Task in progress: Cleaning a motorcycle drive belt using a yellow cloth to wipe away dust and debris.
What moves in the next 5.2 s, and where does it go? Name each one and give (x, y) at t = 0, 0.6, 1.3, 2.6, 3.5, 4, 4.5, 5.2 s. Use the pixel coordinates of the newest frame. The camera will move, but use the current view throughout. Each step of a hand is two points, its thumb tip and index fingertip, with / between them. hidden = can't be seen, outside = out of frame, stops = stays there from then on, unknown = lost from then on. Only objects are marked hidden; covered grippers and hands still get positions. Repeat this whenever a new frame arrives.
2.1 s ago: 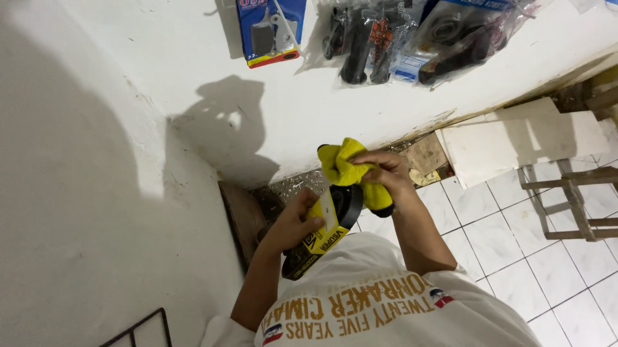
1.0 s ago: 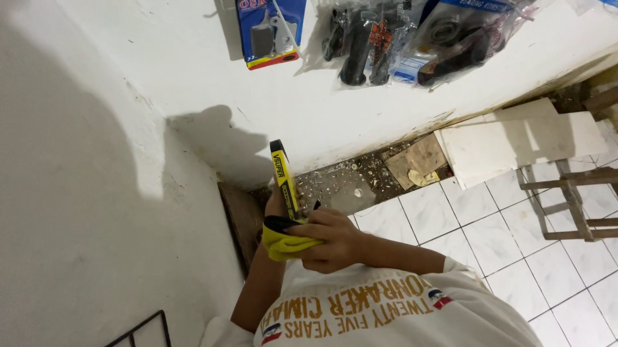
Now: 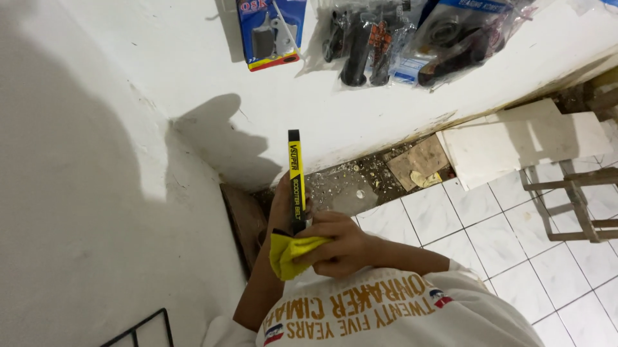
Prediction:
black drive belt in yellow-black sleeve: (296, 183) (292, 190) (326, 238) (316, 219) (314, 212) (318, 217) (323, 214) (322, 224)
yellow cloth: (293, 254) (312, 247) (353, 172) (341, 174) (350, 188) (340, 176) (349, 169) (351, 175)
left hand: (283, 179)/(297, 170) (279, 185)/(282, 163) (325, 227)/(329, 203) (313, 199)/(318, 194) (305, 190)/(314, 196) (312, 194)/(322, 198) (318, 194)/(326, 194) (320, 205)/(323, 197)
right hand: (312, 260)/(302, 261) (324, 253)/(310, 247) (366, 178)/(358, 161) (346, 208)/(341, 191) (373, 195)/(362, 175) (345, 200)/(341, 183) (358, 183)/(353, 166) (362, 179)/(346, 158)

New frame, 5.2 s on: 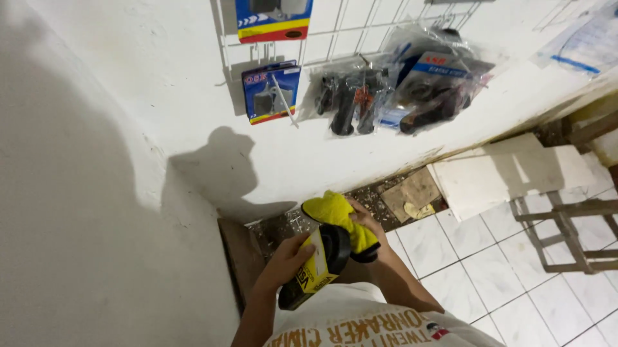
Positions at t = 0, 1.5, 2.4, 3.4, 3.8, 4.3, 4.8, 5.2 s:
black drive belt in yellow-black sleeve: (315, 265) (303, 272) (311, 276) (306, 265) (298, 258) (273, 235) (286, 228) (279, 228)
yellow cloth: (340, 218) (316, 221) (331, 238) (315, 235) (303, 239) (275, 294) (281, 285) (280, 298)
left hand: (313, 247)/(316, 238) (302, 253)/(310, 246) (304, 247)/(317, 251) (297, 244)/(309, 239) (289, 238)/(303, 238) (274, 234)/(286, 237) (271, 226)/(292, 232) (264, 222)/(285, 224)
right hand: (350, 222)/(334, 202) (330, 221)/(316, 212) (344, 257)/(335, 242) (319, 254)/(316, 237) (307, 250)/(302, 244) (292, 308)/(295, 305) (287, 297)/(291, 292) (296, 305)/(302, 300)

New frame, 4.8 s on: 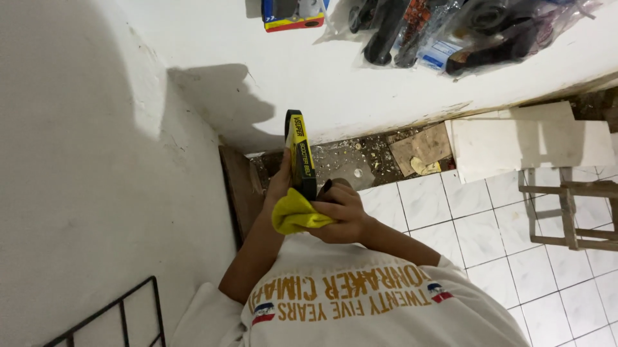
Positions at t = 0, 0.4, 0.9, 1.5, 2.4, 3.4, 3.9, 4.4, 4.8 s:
black drive belt in yellow-black sleeve: (300, 157) (292, 157) (287, 156) (295, 152) (284, 154) (306, 164) (304, 172) (321, 184) (322, 200)
yellow cloth: (296, 214) (292, 227) (311, 211) (293, 217) (355, 172) (304, 213) (292, 225) (299, 226) (364, 163)
left hand: (285, 153)/(306, 163) (278, 147)/(299, 154) (276, 147)/(294, 161) (277, 142)/(299, 148) (267, 138)/(292, 143) (289, 156)/(310, 165) (290, 155)/(307, 165) (309, 162)/(322, 173) (321, 175)/(328, 176)
right hand: (300, 226)/(308, 223) (307, 235)/(315, 232) (318, 214)/(329, 215) (300, 225)/(306, 218) (360, 193)/(358, 177) (312, 231)/(307, 218) (305, 231)/(297, 229) (315, 243)/(306, 236) (368, 181)/(366, 163)

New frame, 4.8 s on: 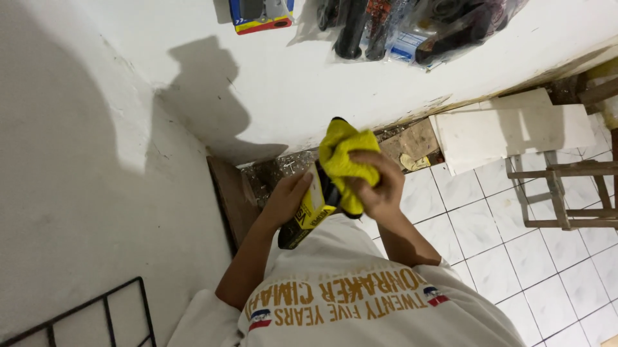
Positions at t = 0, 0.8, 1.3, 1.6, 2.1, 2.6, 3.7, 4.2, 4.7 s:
black drive belt in yellow-black sleeve: (312, 202) (321, 214) (295, 174) (282, 162) (274, 171) (272, 164) (306, 168) stops
yellow cloth: (348, 161) (351, 173) (288, 199) (287, 216) (282, 226) (290, 225) (337, 169) (337, 172) (312, 186)
left hand: (310, 177)/(317, 177) (325, 191)/(329, 196) (293, 170)/(303, 167) (274, 158)/(298, 170) (276, 165)/(285, 167) (265, 156)/(284, 167) (285, 168)/(306, 164) (304, 172)/(297, 153) (296, 172)/(294, 155)
right hand: (353, 178)/(350, 160) (363, 173)/(349, 155) (300, 218)/(290, 204) (296, 232)/(289, 226) (300, 237)/(304, 236) (304, 236)/(294, 231) (339, 188)/(336, 174) (342, 188)/(337, 172) (319, 203)/(313, 189)

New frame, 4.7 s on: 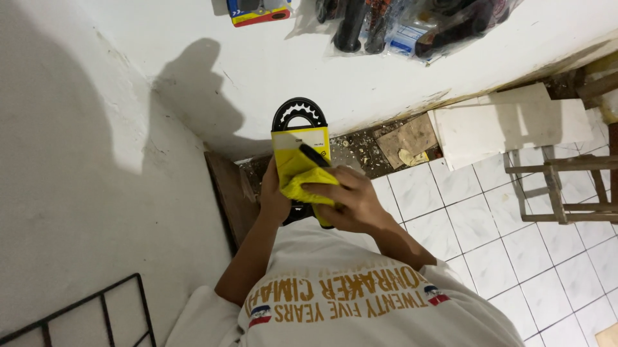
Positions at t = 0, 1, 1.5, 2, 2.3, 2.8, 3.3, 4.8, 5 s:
black drive belt in yellow-black sleeve: (301, 160) (308, 165) (312, 171) (310, 168) (309, 167) (307, 168) (305, 165) (316, 168) (302, 164)
yellow cloth: (309, 182) (321, 155) (317, 166) (312, 171) (348, 130) (339, 140) (327, 158) (322, 150) (334, 157)
left hand: (293, 168)/(292, 151) (279, 175)/(310, 169) (287, 179)/(310, 171) (282, 173)/(305, 168) (279, 167)/(309, 163) (277, 169)/(307, 164) (273, 167)/(302, 163) (287, 171)/(310, 164) (272, 166)/(298, 158)
right hand: (317, 200)/(310, 186) (326, 170)/(326, 147) (313, 179)/(320, 164) (308, 180)/(312, 165) (341, 163)/(342, 138) (326, 162)/(332, 144) (327, 175)/(329, 160) (317, 173)/(318, 155) (329, 179)/(330, 158)

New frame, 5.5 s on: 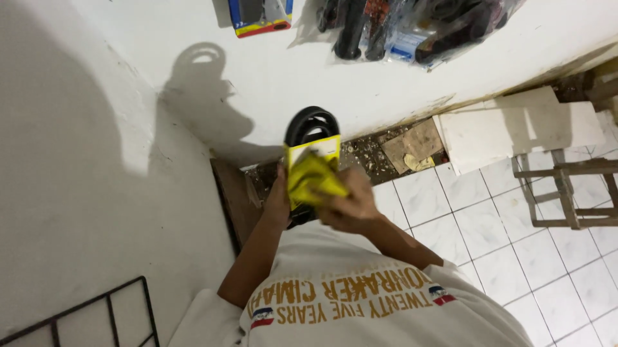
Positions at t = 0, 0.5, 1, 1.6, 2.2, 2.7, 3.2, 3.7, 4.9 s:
black drive belt in yellow-black sleeve: (311, 167) (314, 163) (313, 164) (305, 165) (304, 165) (300, 162) (296, 162) (294, 158) (281, 154)
yellow cloth: (315, 179) (303, 182) (299, 177) (322, 137) (340, 129) (338, 131) (335, 140) (310, 163) (328, 149)
left hand: (279, 170)/(302, 162) (290, 175)/(300, 166) (289, 173)/(301, 163) (277, 165)/(302, 157) (271, 166)/(300, 160) (268, 166)/(294, 160) (264, 166)/(293, 160) (264, 162)/(291, 153) (248, 162)/(274, 151)
right hand: (320, 190)/(318, 181) (317, 193)/(312, 181) (308, 190)/(302, 178) (319, 161)/(319, 141) (335, 153)/(340, 128) (329, 153)/(331, 140) (332, 160)/(333, 140) (312, 186)/(313, 169) (329, 170)/(331, 144)

